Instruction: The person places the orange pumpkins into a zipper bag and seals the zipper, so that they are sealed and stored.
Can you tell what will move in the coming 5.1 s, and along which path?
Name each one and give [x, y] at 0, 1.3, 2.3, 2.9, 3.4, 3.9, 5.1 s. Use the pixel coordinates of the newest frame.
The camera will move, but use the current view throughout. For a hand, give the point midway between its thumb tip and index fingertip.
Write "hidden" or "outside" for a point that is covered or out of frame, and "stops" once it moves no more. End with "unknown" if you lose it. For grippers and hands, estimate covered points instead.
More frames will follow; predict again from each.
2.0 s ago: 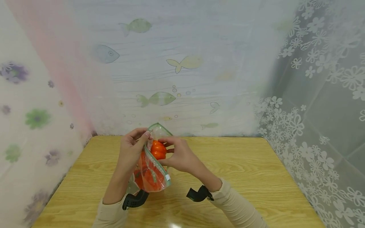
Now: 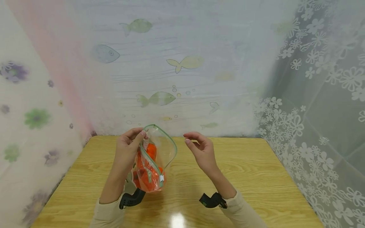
clear zipper bag with green cartoon print: [151, 162] [157, 166] [169, 162] [167, 139] [165, 130] stops
small orange pumpkin: [149, 155] [160, 155] [164, 148] [163, 137] [162, 129] stops
left hand: [144, 131] [153, 132] [162, 120] [142, 107] [140, 104] [139, 104] [139, 101]
right hand: [183, 139] [176, 165] [193, 143] [202, 117] [201, 112] [199, 113] [196, 116]

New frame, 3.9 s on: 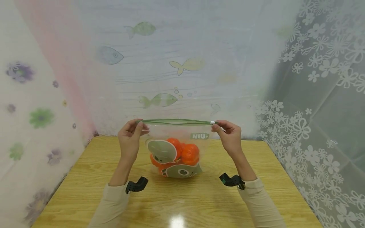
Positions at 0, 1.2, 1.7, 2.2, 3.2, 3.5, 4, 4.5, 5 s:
clear zipper bag with green cartoon print: [176, 148] [175, 149] [174, 150] [173, 149] [170, 146] [172, 149] [172, 150] [177, 157] [176, 158]
small orange pumpkin: [172, 149] [172, 149] [180, 153] [180, 154] [176, 149] [178, 151] [177, 150] [181, 155] [180, 156]
left hand: [142, 122] [143, 118] [189, 123] [203, 129] [188, 129] [187, 134] [177, 135] [174, 140] [161, 142]
right hand: [211, 125] [209, 129] [207, 128] [205, 129] [200, 129] [203, 131] [205, 131] [210, 136] [209, 136]

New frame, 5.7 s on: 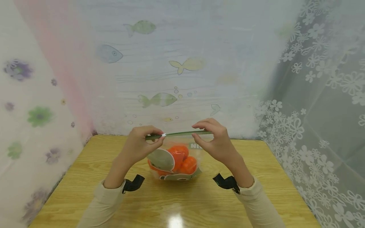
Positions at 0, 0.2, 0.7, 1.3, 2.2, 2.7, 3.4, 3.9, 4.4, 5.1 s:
clear zipper bag with green cartoon print: [176, 155] [176, 155] [177, 156] [178, 157] [179, 158] [180, 158] [179, 160] [175, 157] [173, 156] [179, 164]
small orange pumpkin: [178, 153] [178, 155] [179, 155] [180, 156] [181, 158] [183, 159] [183, 162] [179, 160] [174, 156] [177, 157]
left hand: [163, 138] [165, 138] [168, 138] [164, 139] [163, 140] [154, 140] [144, 140] [141, 134] [143, 120] [146, 129]
right hand: [191, 132] [180, 134] [172, 137] [175, 137] [169, 139] [174, 138] [185, 142] [210, 147] [207, 128] [207, 131]

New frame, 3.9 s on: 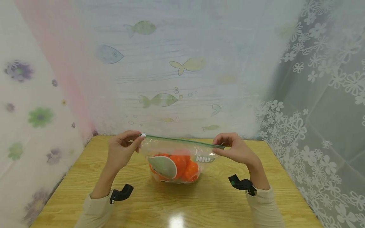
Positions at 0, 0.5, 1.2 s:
left hand: [141, 136] [143, 122] [147, 131]
right hand: [211, 148] [208, 129] [208, 133]

